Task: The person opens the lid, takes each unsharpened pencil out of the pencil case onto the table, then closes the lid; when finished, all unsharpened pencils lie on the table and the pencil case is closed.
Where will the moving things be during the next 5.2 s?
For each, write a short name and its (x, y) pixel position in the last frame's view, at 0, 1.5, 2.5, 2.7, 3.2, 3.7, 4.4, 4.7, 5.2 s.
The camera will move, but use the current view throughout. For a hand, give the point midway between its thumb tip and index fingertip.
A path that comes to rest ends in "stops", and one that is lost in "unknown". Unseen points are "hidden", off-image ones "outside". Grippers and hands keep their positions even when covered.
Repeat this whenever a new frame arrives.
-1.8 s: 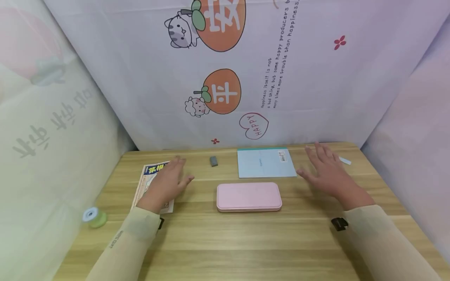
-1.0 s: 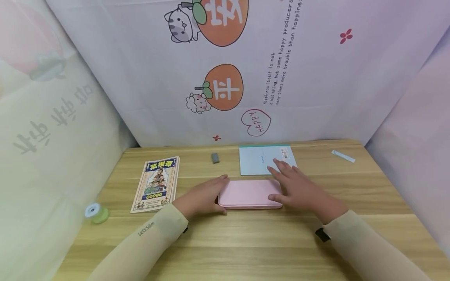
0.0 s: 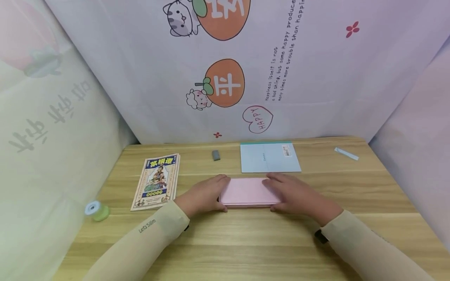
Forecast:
pink pencil case: (251, 192) (250, 192) (251, 192) (251, 192) (252, 186) (252, 181) stops
right hand: (271, 194) (259, 193) (262, 192) (264, 189) (268, 165) (269, 153) (270, 152) (281, 168) (274, 189)

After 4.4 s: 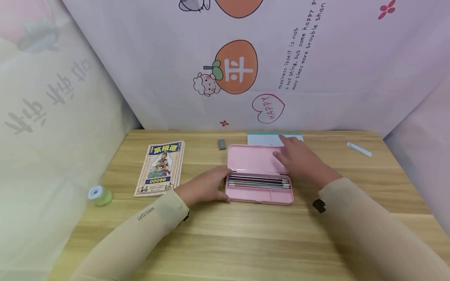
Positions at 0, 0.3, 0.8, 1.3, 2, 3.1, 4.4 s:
right hand: (281, 145) (292, 162) (282, 184) (278, 185) (278, 187) stops

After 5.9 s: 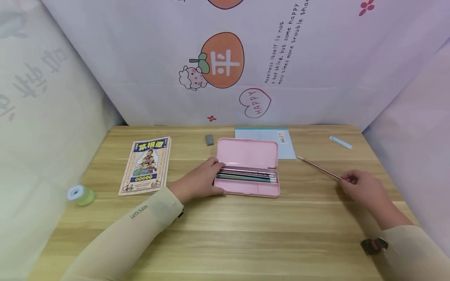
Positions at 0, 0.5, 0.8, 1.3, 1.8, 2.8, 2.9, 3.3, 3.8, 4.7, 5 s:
green striped pencil: (247, 177) (247, 177) (247, 177) (247, 177) (246, 177) (244, 178) (244, 178) (251, 173) (321, 174) (315, 186) (309, 193)
right hand: (346, 180) (346, 186) (334, 180) (264, 177) (260, 179) (259, 181) (259, 180) (267, 176) (335, 181) (327, 185) (309, 178)

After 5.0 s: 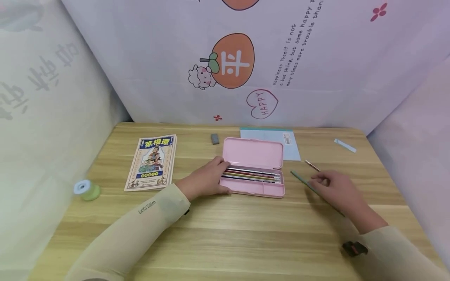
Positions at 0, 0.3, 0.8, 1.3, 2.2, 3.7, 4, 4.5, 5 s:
dark blue striped pencil: (252, 180) (252, 180) (252, 180) (251, 179) (251, 178) (254, 172) (304, 167) (324, 182) (323, 187)
right hand: (314, 180) (278, 175) (258, 179) (255, 181) (253, 181) (262, 175) (304, 168) (323, 181) (320, 184)

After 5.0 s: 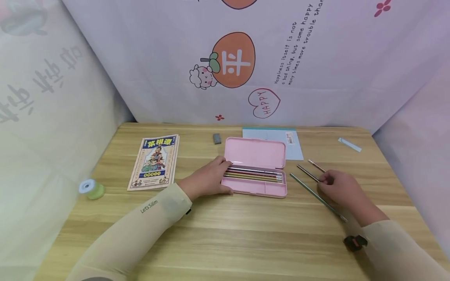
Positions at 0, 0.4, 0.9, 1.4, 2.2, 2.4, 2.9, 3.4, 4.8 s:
right hand: (324, 184) (324, 184) (293, 173) (260, 178) (257, 177) (256, 177) (255, 176) (257, 177) (255, 181)

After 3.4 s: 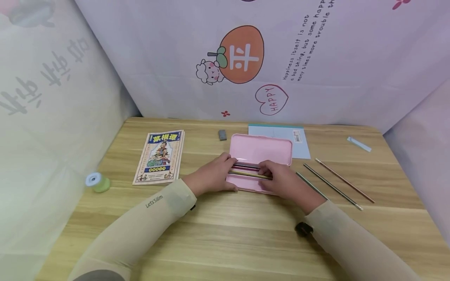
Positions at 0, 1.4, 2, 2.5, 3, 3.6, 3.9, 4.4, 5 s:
yellow striped pencil: (257, 176) (257, 177) (277, 170) (340, 179) (334, 184) stops
right hand: (262, 175) (260, 180) (282, 173) (338, 177) (334, 179) (327, 176) (289, 171) (262, 173) (261, 173)

